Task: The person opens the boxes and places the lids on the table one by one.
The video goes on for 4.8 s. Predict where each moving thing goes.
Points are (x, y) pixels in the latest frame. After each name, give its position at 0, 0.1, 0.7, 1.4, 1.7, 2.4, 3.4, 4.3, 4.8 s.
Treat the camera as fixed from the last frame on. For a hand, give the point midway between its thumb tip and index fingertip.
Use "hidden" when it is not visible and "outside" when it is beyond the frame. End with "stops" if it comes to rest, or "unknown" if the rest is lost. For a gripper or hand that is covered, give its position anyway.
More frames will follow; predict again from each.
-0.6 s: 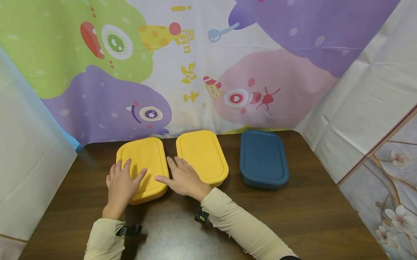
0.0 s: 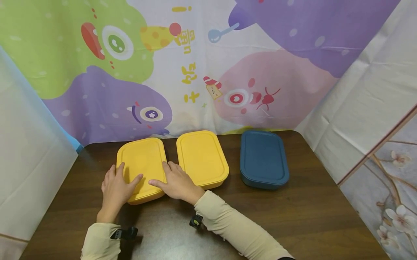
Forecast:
yellow plastic lid: (141, 168) (141, 168) (141, 168) (141, 168) (142, 169) (141, 170) (132, 177) stops
yellow plastic box base: (143, 175) (143, 175) (143, 175) (143, 175) (143, 175) (142, 176) (133, 182) stops
right hand: (158, 168) (156, 169) (158, 173) (161, 174) (162, 174) (161, 176) (151, 186) stops

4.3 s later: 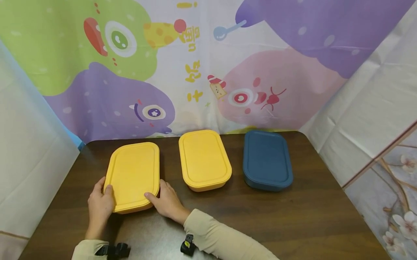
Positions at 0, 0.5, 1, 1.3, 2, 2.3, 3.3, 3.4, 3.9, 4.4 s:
left hand: (108, 178) (119, 178) (139, 187) (143, 195) (145, 202) (145, 201) (145, 200) (144, 200) (144, 199) (143, 196)

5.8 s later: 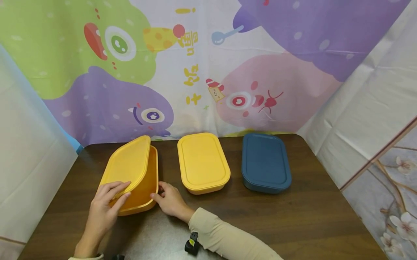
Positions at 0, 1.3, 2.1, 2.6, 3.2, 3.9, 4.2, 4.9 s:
yellow plastic lid: (126, 166) (110, 160) (97, 163) (90, 164) (84, 167) (82, 168) (81, 170) (84, 173)
left hand: (132, 186) (103, 179) (86, 178) (76, 177) (68, 180) (64, 182) (65, 182) (67, 185)

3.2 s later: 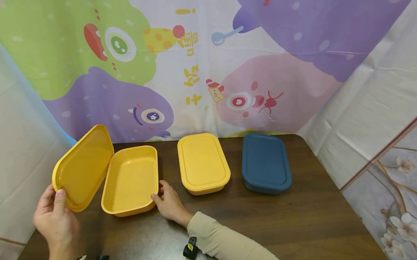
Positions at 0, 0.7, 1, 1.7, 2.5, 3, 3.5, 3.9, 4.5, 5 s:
yellow plastic lid: (84, 168) (81, 169) (81, 171) (84, 174) (82, 176) (81, 177) (81, 177) (80, 178) (78, 179) (75, 181)
left hand: (67, 181) (64, 183) (65, 183) (67, 185) (66, 191) (64, 192) (62, 194) (62, 195) (60, 198) (57, 201)

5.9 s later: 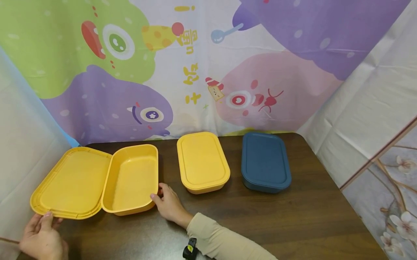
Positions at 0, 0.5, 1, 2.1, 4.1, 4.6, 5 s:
yellow plastic lid: (72, 183) (73, 184) (75, 185) (78, 189) stops
left hand: (55, 205) (57, 207) (57, 208) (59, 215) (59, 216) (73, 200) (86, 191)

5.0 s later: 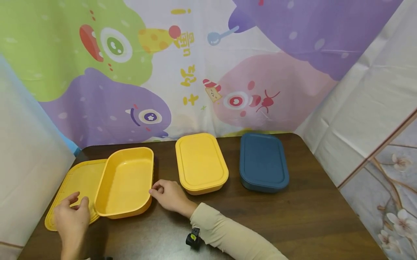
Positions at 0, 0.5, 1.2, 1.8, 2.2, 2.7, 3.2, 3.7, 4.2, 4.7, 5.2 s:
left hand: (85, 193) (100, 184) (124, 172) (144, 167) (153, 165) (166, 164) (175, 164) (179, 162) (181, 163) (182, 164) (182, 167)
right hand: (152, 187) (152, 182) (157, 171) (164, 166) (171, 163) (183, 157) (193, 156) (200, 157) (207, 158) (213, 158) (217, 160)

